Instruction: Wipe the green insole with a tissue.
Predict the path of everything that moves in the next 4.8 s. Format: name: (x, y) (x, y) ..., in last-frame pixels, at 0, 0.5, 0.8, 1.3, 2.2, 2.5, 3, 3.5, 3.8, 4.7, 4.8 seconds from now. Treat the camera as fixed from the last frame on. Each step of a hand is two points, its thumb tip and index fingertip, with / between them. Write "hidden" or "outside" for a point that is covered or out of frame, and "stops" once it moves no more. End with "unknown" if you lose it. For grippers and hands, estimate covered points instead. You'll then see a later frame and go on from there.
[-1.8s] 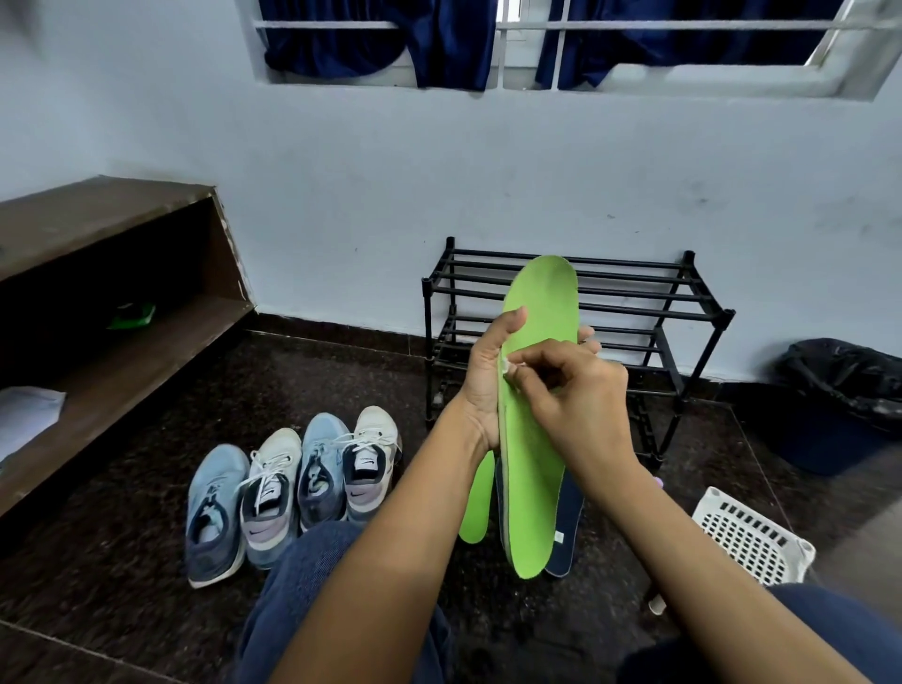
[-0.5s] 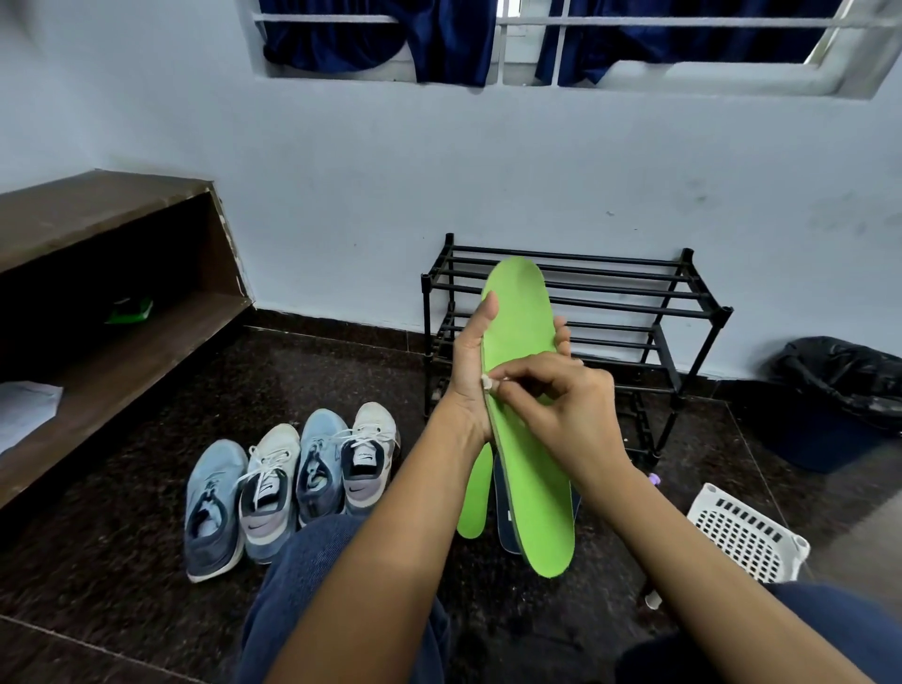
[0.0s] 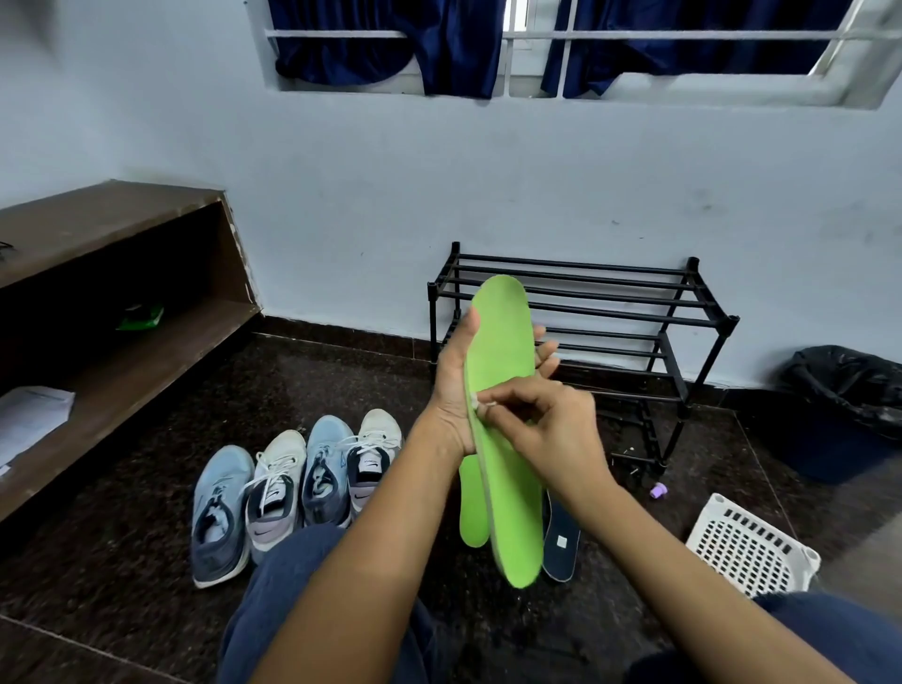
green insole: (505, 432) (514, 429) (527, 433) (512, 420) (527, 435) (536, 442) (514, 436) (541, 448) (521, 433) (540, 452) (542, 454)
small white tissue: (479, 405) (495, 389) (511, 370) (501, 398) (501, 381) (516, 370) (497, 395) (524, 367) (503, 389) (516, 377) (522, 372)
left hand: (495, 310)/(550, 339) (518, 311)/(559, 341) (522, 322)/(564, 350) (509, 299)/(550, 319) (519, 309)/(560, 331) (539, 315)/(570, 340) (528, 333)/(549, 330) (551, 332)/(571, 343) (518, 307)/(552, 314) (538, 323)/(568, 335) (542, 334)/(570, 341)
right hand: (483, 409)/(477, 398) (499, 390)/(495, 381) (514, 372)/(511, 365) (501, 395)/(496, 387) (509, 380)/(502, 374) (525, 372)/(517, 366) (497, 392)/(492, 386) (533, 372)/(525, 363) (511, 389)/(500, 383) (525, 378)/(516, 372) (532, 373)/(523, 368)

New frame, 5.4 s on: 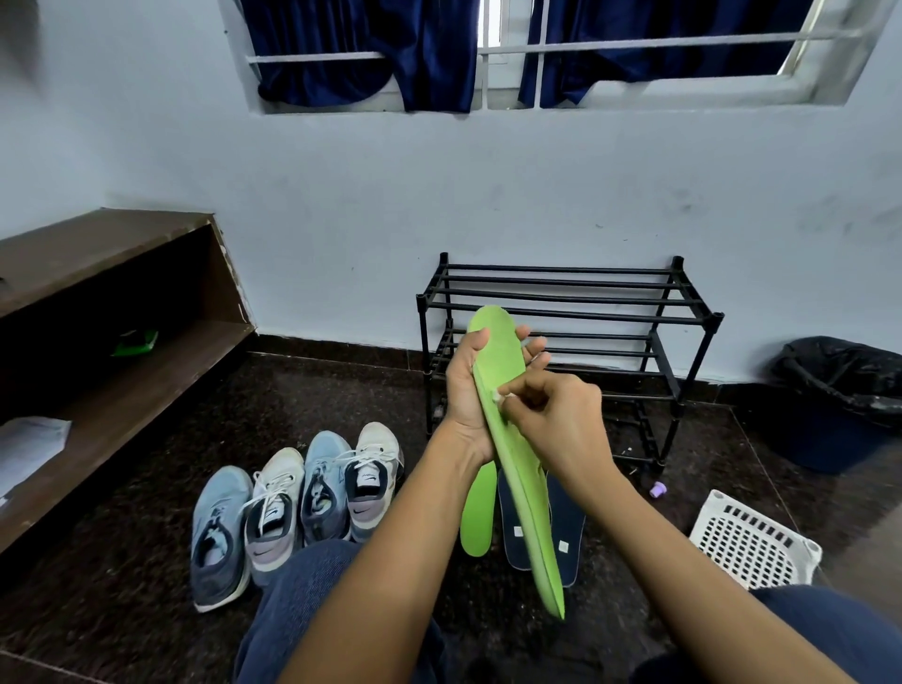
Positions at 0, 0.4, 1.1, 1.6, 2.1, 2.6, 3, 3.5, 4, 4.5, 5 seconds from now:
green insole: (519, 460) (546, 457) (547, 463) (553, 483) (546, 451) (516, 449) (530, 464) (544, 479) (497, 442) (513, 472) (504, 467)
small white tissue: (499, 396) (527, 363) (525, 362) (523, 362) (527, 373) (486, 403) (485, 386) (486, 373) (453, 429) (457, 396) (462, 417)
left hand: (514, 333)/(539, 336) (528, 344)/(557, 333) (513, 340)/(549, 344) (522, 346)/(555, 353) (511, 336)/(542, 332) (490, 316)/(531, 313) (501, 326)/(542, 325) (512, 334)/(556, 335) (458, 312)/(506, 306) (480, 323)/(532, 330) (494, 313)/(531, 314)
right hand: (506, 398)/(498, 390) (534, 363)/(531, 358) (530, 362)/(532, 358) (529, 362)/(532, 361) (531, 367)/(534, 374) (484, 399)/(484, 394) (489, 387)/(485, 382) (494, 376)/(489, 367) (465, 427)/(458, 421) (465, 394)/(459, 389) (467, 412)/(465, 409)

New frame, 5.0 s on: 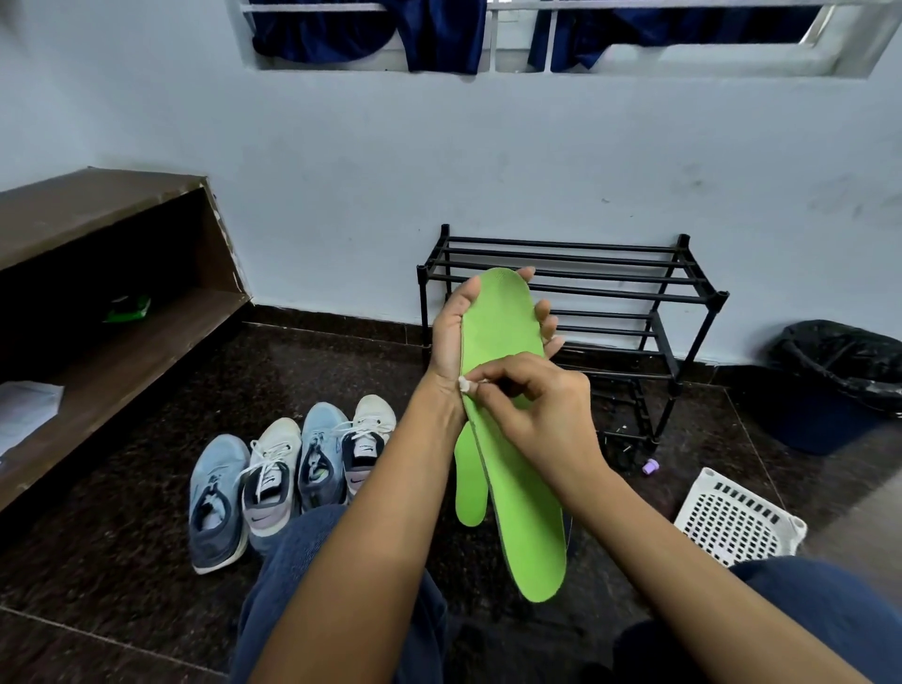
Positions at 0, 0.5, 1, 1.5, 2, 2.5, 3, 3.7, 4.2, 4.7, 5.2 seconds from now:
green insole: (507, 437) (518, 453) (514, 445) (513, 448) (543, 472) (502, 448) (548, 478) (547, 462) (531, 459) (545, 475) (524, 480)
small white tissue: (467, 385) (473, 344) (483, 368) (462, 353) (491, 332) (455, 382) (509, 325) (504, 349) (493, 365) (513, 343) (496, 370)
left hand: (502, 281)/(539, 283) (499, 298)/(541, 312) (485, 278)/(529, 287) (466, 279)/(512, 286) (498, 290)/(543, 305) (470, 283)/(492, 293) (508, 301)/(536, 316) (510, 289)/(523, 310) (485, 286)/(507, 306) (501, 297)/(524, 320) (487, 295)/(505, 319)
right hand: (472, 380)/(470, 378) (481, 344)/(475, 335) (484, 367)/(480, 360) (476, 356)/(465, 350) (499, 334)/(493, 325) (460, 379)/(455, 376) (514, 326)/(511, 319) (507, 347)/(502, 341) (493, 366)/(490, 361) (515, 339)/(511, 334) (498, 368)/(492, 362)

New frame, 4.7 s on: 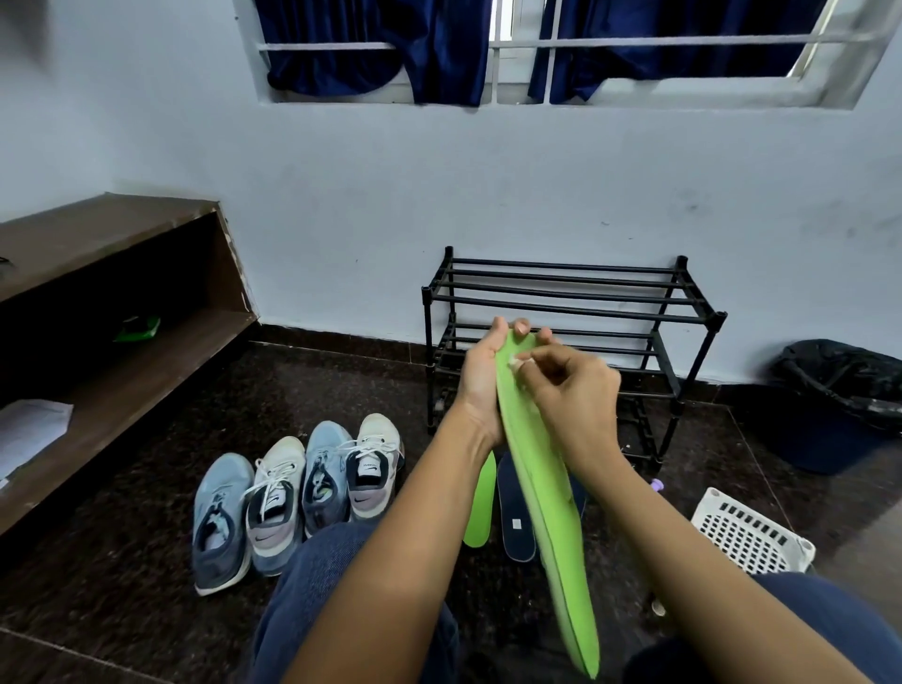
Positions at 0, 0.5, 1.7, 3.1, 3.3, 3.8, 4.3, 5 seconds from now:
green insole: (548, 494) (527, 498) (527, 463) (514, 469) (545, 488) (530, 481) (540, 492) (547, 488)
small white tissue: (516, 364) (499, 390) (513, 382) (477, 381) (505, 342) (487, 367) (529, 337) (526, 335)
left hand: (504, 319)/(526, 342) (491, 318)/(507, 340) (481, 292)/(497, 315) (497, 288)/(508, 311) (525, 304)/(531, 328) (497, 297)/(515, 321) (522, 319)/(573, 331) (517, 314)/(569, 326)
right hand: (518, 360)/(514, 355) (502, 388)/(496, 382) (514, 376)/(513, 382) (481, 379)/(478, 373) (508, 346)/(506, 337) (491, 366)/(488, 359) (533, 338)/(534, 336) (529, 335)/(529, 329)

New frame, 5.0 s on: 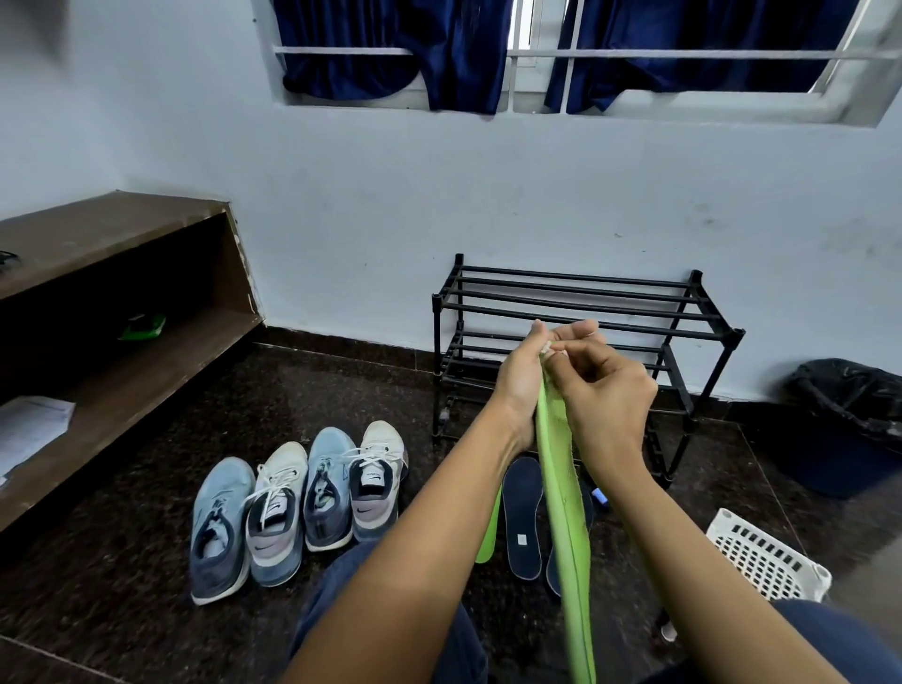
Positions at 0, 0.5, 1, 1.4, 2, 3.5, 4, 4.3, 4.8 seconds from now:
green insole: (565, 511) (563, 502) (577, 512) (588, 515) (596, 519) (574, 506) (560, 488) (577, 507) (564, 496)
small white tissue: (547, 350) (522, 372) (553, 358) (548, 355) (535, 365) (541, 369) (515, 401) (539, 369) (505, 403)
left hand: (537, 327)/(591, 341) (517, 319)/(562, 337) (537, 329)/(587, 344) (535, 335)/(579, 341) (536, 328)/(566, 347) (539, 342)/(562, 335) (517, 322)/(533, 318) (540, 338)/(561, 335) (520, 323)/(533, 319)
right hand: (550, 350)/(550, 344) (522, 381)/(521, 373) (555, 355)/(555, 352) (548, 354)/(549, 351) (536, 373)/(535, 363) (548, 369)/(544, 370) (514, 396)/(512, 395) (545, 371)/(543, 373) (501, 401)/(502, 400)

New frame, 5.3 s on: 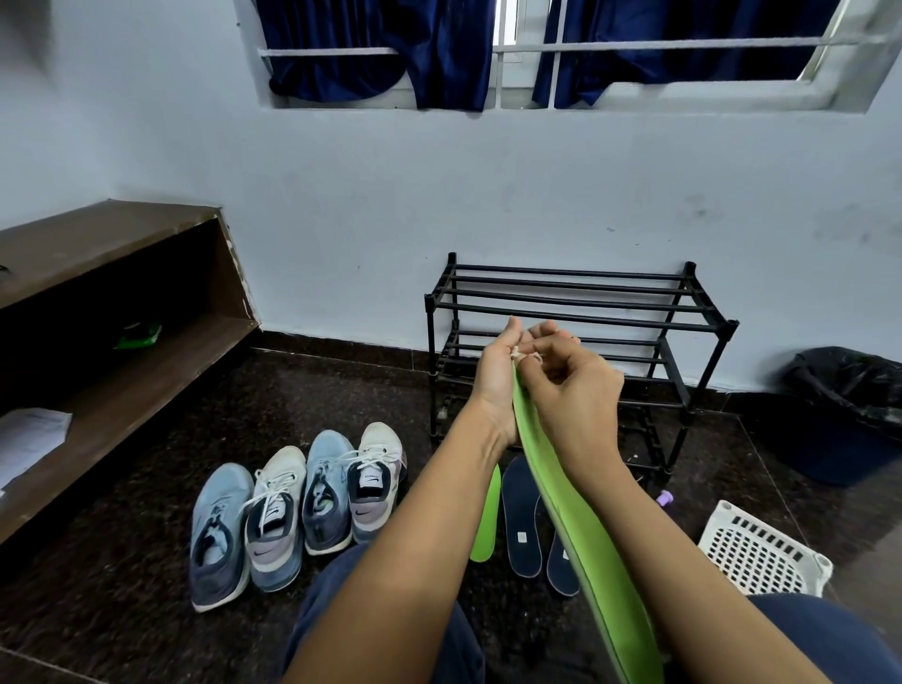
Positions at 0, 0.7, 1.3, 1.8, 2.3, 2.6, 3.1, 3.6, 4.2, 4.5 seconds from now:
green insole: (578, 519) (549, 494) (572, 514) (555, 493) (583, 517) (588, 505) (589, 503) (571, 507) (536, 485) (544, 487)
small white tissue: (520, 355) (495, 401) (542, 358) (506, 401) (546, 359) (549, 368) (556, 365) (524, 355) (492, 425) (525, 408)
left hand: (514, 319)/(555, 336) (495, 304)/(521, 318) (537, 333)/(567, 329) (503, 320)/(520, 314) (538, 343)/(561, 334) (527, 333)/(548, 324) (534, 332)/(560, 326) (522, 328)/(552, 323) (490, 317)/(502, 308) (494, 312)/(504, 304)
right hand: (527, 356)/(518, 347) (492, 397)/(488, 393) (549, 358)/(547, 358) (499, 396)/(502, 397) (555, 360)/(557, 360) (558, 368)/(557, 371) (562, 364)/(564, 370) (525, 359)/(523, 350) (487, 420)/(483, 415) (518, 400)/(522, 401)

